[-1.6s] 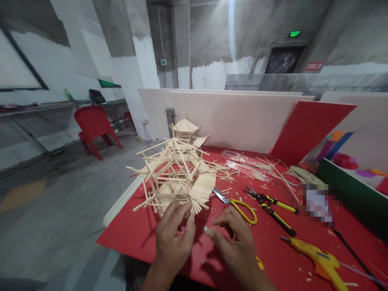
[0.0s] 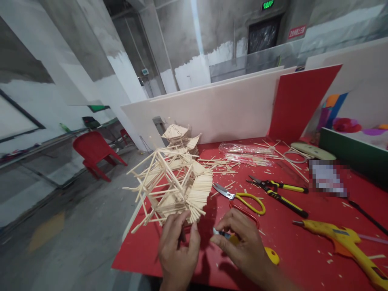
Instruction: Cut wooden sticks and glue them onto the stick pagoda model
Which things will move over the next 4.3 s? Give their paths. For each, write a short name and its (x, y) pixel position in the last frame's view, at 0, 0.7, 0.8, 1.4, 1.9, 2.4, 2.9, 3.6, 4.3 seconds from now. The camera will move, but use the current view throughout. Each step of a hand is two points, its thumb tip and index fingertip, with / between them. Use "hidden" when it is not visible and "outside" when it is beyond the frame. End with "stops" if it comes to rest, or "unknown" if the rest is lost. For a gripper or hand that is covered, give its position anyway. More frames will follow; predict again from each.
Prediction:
left hand: (191, 224)/(193, 214) (191, 223)/(193, 214) (191, 223)/(193, 213) (187, 229)/(188, 216) (187, 237)/(192, 239) (196, 236)/(202, 238) (223, 229)/(226, 230) (231, 217)/(233, 218) (231, 216)/(232, 216)
right hand: (212, 236)/(219, 234) (211, 239)/(218, 236) (211, 239)/(217, 236) (215, 237)/(216, 235) (216, 235)/(214, 238) (231, 225)/(230, 225) (249, 187)/(251, 185) unknown

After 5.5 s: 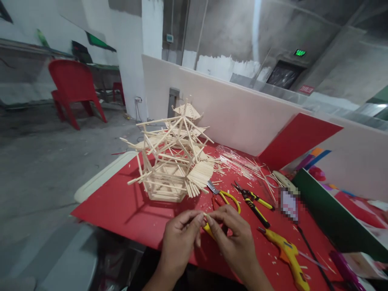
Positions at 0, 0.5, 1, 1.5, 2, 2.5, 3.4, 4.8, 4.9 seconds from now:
short wooden stick piece: (205, 214) (206, 217) (206, 215) (199, 193) (198, 190) (198, 190) (197, 192) (205, 209) (205, 210)
left hand: (205, 214)/(206, 223) (204, 214)/(204, 219) (206, 214)/(199, 213) (198, 196)/(194, 198) (196, 191)/(195, 194) (195, 191)/(197, 194) (195, 191)/(197, 193) (212, 214)/(204, 213) (214, 216)/(204, 213)
right hand: (210, 219)/(205, 222) (211, 219)/(207, 226) (211, 216)/(208, 220) (203, 199)/(201, 197) (201, 196)/(200, 195) (201, 195)/(201, 197) (201, 195)/(202, 194) (229, 221)/(225, 213) (238, 216)/(233, 211)

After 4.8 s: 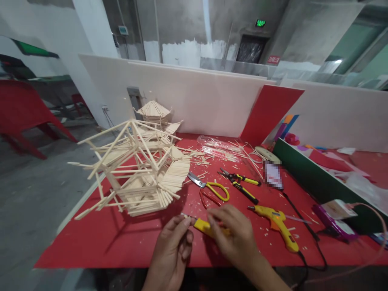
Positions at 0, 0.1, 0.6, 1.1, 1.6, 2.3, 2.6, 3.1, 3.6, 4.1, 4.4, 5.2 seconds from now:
scissors with red and yellow handles: (208, 188) (208, 188) (207, 187) (232, 214) (227, 218) (228, 220) (231, 218) (229, 219) (231, 221) (231, 216) (231, 218) (228, 221)
short wooden stick piece: (185, 216) (186, 216) (198, 210) (209, 201) (207, 208) (208, 210) (210, 209) (209, 210) (210, 210) (207, 206) (206, 209) (210, 210)
left hand: (192, 219)/(186, 219) (194, 221)/(186, 218) (201, 212)/(199, 212) (212, 205)/(211, 206) (210, 210)/(215, 213) (212, 211)/(217, 216) (215, 209)/(220, 215) (212, 210)/(218, 215) (213, 211)/(219, 217) (214, 206)/(217, 217) (212, 208)/(215, 218) (216, 210)/(218, 219)
right hand: (212, 219)/(207, 212) (222, 210)/(216, 206) (213, 197)/(209, 185) (225, 230)/(226, 200) (221, 234)/(221, 206) (223, 236)/(222, 208) (223, 236)/(225, 207) (220, 239)/(222, 210) (224, 236)/(223, 209) (221, 236)/(226, 206) (219, 238)/(224, 207) (217, 243)/(219, 213)

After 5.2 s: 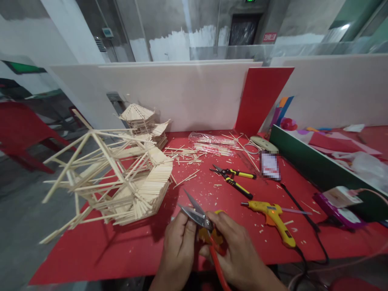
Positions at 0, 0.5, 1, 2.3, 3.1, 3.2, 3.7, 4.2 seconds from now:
scissors with red and yellow handles: (210, 227) (210, 229) (209, 228) (207, 232) (214, 194) (212, 193) (198, 203) (198, 203)
short wooden stick piece: (190, 217) (191, 219) (189, 219) (190, 215) (189, 209) (185, 210) (175, 234) hidden
left hand: (196, 218)/(200, 226) (199, 217)/(204, 226) (199, 214)/(201, 223) (194, 216)/(199, 226) (190, 212)/(196, 217) (187, 213)/(193, 215) (174, 235)/(185, 247) (164, 255)/(170, 272)
right hand: (202, 250)/(203, 219) (208, 246)/(205, 217) (204, 246)/(204, 218) (202, 246)/(201, 222) (212, 204)/(216, 190) (215, 202)/(215, 191) (187, 234)/(174, 232) (161, 254)/(149, 258)

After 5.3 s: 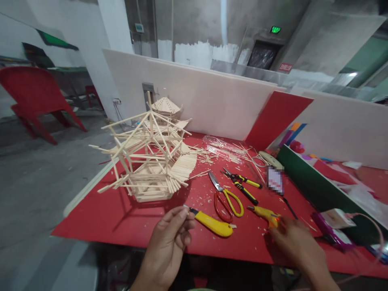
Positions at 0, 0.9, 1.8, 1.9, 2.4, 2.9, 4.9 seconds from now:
yellow hot glue gun: (271, 217) (253, 201) (234, 198) (233, 199) (234, 199) (232, 203) (270, 212)
short wooden stick piece: (186, 207) (184, 213) (182, 215) (182, 215) (184, 215) (185, 214) (182, 190)
left hand: (189, 213)/(185, 210) (187, 217)/(187, 217) (186, 219)/(186, 224) (186, 219)/(187, 223) (188, 218)/(187, 223) (184, 219)/(187, 223) (182, 197)/(180, 198)
right hand: (271, 225)/(273, 224) (240, 220)/(254, 226) (228, 212)/(236, 217) (228, 212)/(237, 220) (231, 212)/(238, 220) (228, 215)/(240, 222) unknown

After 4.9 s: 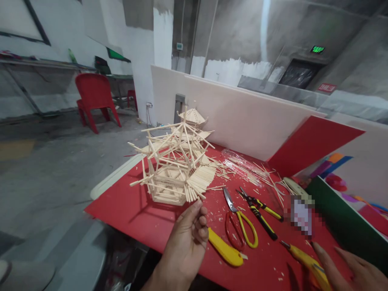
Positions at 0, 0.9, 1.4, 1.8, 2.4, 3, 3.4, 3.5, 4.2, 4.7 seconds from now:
left hand: (198, 205)/(197, 207) (196, 204)/(197, 203) (196, 204)/(197, 204) (198, 202)/(196, 209) (196, 200)/(194, 214) (197, 203)/(194, 213) (197, 202)/(194, 213) (197, 202)/(194, 213) (198, 204)/(195, 212) (194, 214)/(192, 231)

